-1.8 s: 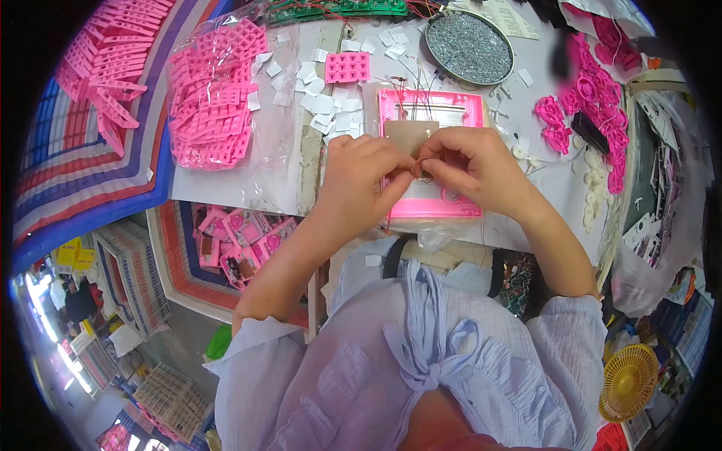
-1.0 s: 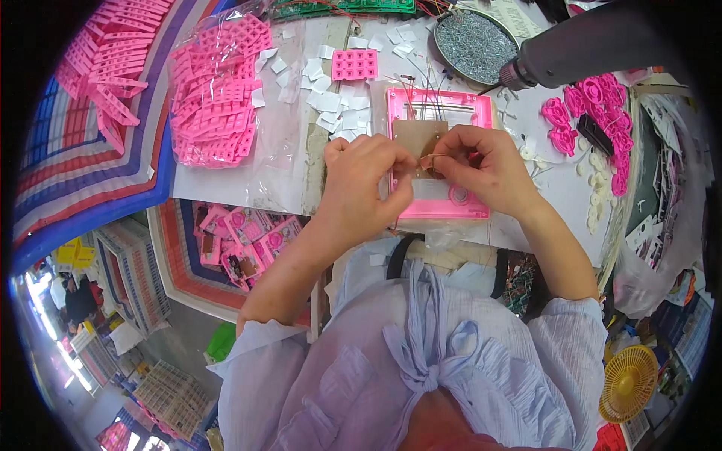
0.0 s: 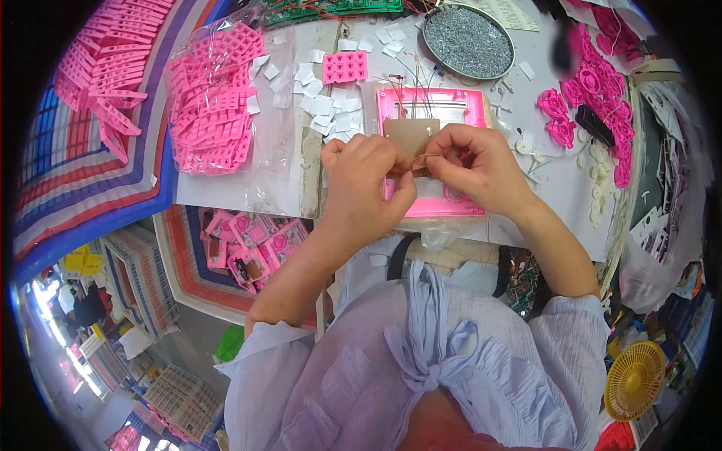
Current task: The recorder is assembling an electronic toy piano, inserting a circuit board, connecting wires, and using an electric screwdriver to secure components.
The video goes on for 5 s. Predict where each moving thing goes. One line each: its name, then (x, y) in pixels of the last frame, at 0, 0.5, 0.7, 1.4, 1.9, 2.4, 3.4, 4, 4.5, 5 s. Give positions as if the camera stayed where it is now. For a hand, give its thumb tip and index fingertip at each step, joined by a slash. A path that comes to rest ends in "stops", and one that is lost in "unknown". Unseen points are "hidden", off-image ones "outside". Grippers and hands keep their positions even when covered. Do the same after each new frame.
small orange-brown wired circuit board: (419, 163) (416, 164) (420, 168) (405, 184) (402, 188) (399, 192) hidden (405, 183) stops
left hand: (405, 178)/(402, 171) (403, 177)/(402, 174) (411, 178)/(409, 173) (405, 175)/(409, 169) (407, 180)/(407, 169) (387, 224)/(372, 185) (411, 189)/(414, 184) (402, 221)/(407, 186) (432, 239)/(451, 211) (438, 238)/(461, 215)
right hand: (430, 164)/(432, 164) (427, 162)/(429, 155) (427, 167)/(424, 147) (426, 200)/(422, 186) (426, 202)/(419, 187) (434, 215)/(415, 189) (449, 209)/(445, 181) (478, 206)/(481, 198) (474, 218)/(478, 213) (490, 237)/(476, 214)

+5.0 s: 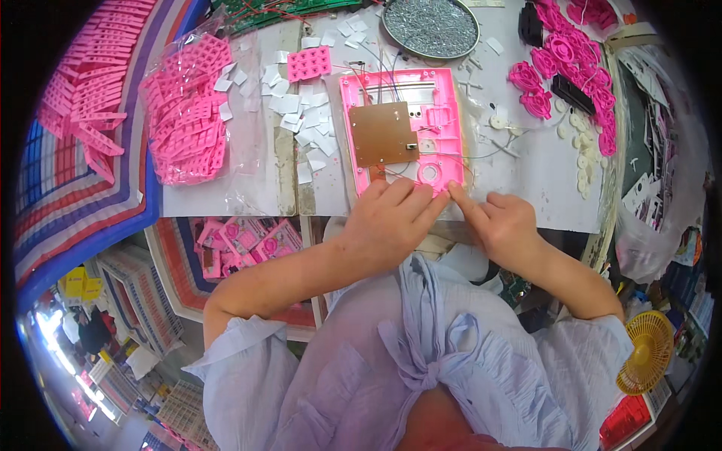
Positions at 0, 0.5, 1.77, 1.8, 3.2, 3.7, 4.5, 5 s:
thin wires with metal contacts: (378, 79) (377, 80) (392, 75) (393, 74) hidden (417, 104) (413, 106) (411, 115)
left hand: (419, 223)/(439, 197) (413, 194)/(420, 173) (390, 90)/(387, 79) (388, 90)/(385, 80) (406, 123)/(401, 117) (397, 102)/(388, 94) (403, 98)/(390, 98) (406, 97)/(397, 95)
right hand: (472, 216)/(455, 195) (391, 89)/(408, 85) (417, 78)/(409, 64) (419, 81)/(410, 67) (428, 140)/(428, 130) (433, 121)/(434, 112) (425, 114)/(425, 106) (441, 135)/(423, 122)

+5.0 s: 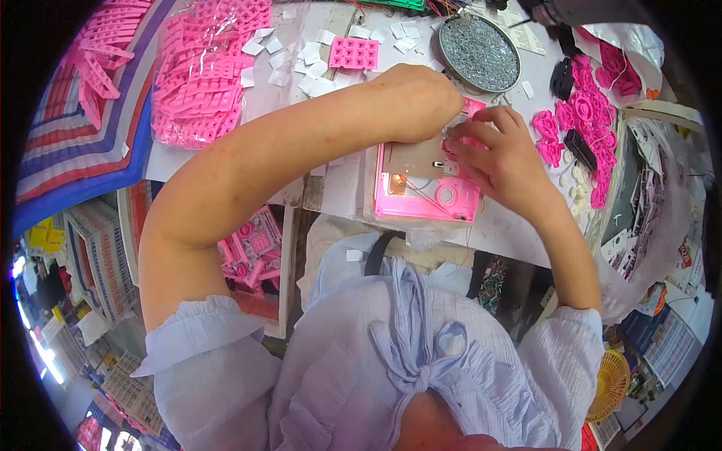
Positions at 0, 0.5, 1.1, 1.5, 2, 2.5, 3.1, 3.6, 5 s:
black plastic compartment piece: (561, 79) (561, 79) (561, 79) (561, 79) (561, 79) (561, 76) (437, 138) (431, 142) (427, 147)
thin wires with metal contacts: (446, 135) (437, 118) (425, 93) (435, 105) (436, 128) (432, 124) (426, 114) (428, 123) (435, 122)
left hand: (439, 115)/(430, 110) (442, 110)/(440, 102) (421, 94)/(415, 88) (424, 110)/(419, 103) (426, 128)/(431, 123) (415, 130)/(418, 126) (411, 119)/(411, 113) (410, 124)/(409, 116) (424, 127)/(415, 121)
right hand: (464, 161)/(453, 145) (452, 157)/(449, 130) (439, 104)/(447, 96) (442, 114)/(438, 98) (461, 149)/(449, 119) (557, 70)/(567, 62) (450, 160)/(450, 115) (447, 164)/(442, 124) (463, 157)/(456, 123)

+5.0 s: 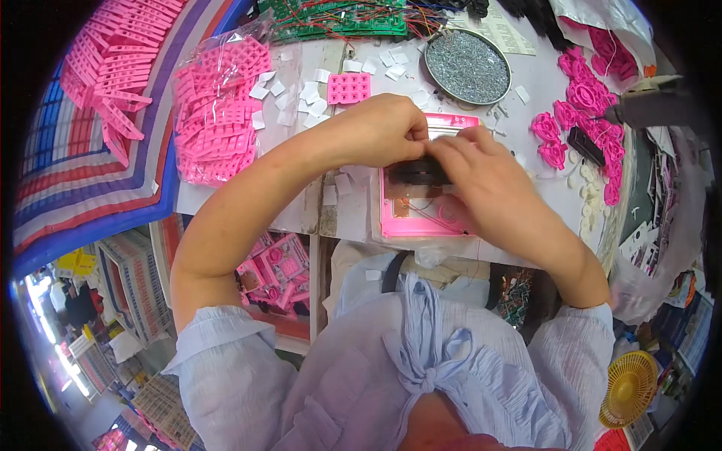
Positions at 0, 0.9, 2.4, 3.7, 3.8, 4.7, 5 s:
dark gray electric screwdriver: (657, 109) (630, 96) (561, 195) hidden hidden (602, 50) (628, 82)
black plastic compartment piece: (422, 170) (431, 172) (416, 172) (423, 126) (425, 128) (439, 125) (439, 125)
left hand: (419, 151)/(412, 145) (464, 104)/(458, 97) (420, 191)/(423, 154) (420, 176)/(407, 127) (419, 176)/(407, 127) (454, 59)/(456, 61) (472, 90)/(473, 77)
right hand: (457, 175)/(445, 143) (593, 80)/(570, 23) (431, 175)/(449, 151) (452, 122)/(461, 105) (453, 129)/(458, 108) (541, 38)/(529, 1) (575, 67)/(559, 38)

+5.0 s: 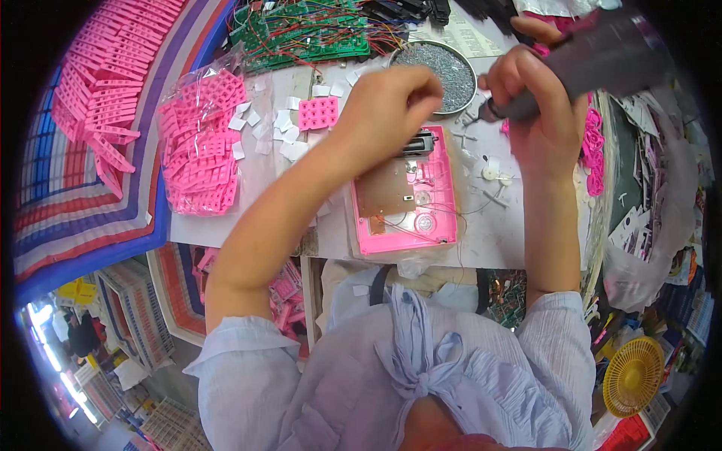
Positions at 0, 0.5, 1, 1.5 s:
dark gray electric screwdriver: (587, 65) (600, 162) (603, 168) (596, 131)
left hand: (435, 101)/(435, 88) (424, 185)/(422, 161) (422, 174)/(425, 159) (424, 163)/(416, 155)
right hand: (524, 61)/(507, 35) (522, 170)/(503, 101) (537, 167)/(518, 91) (574, 137)/(547, 67)

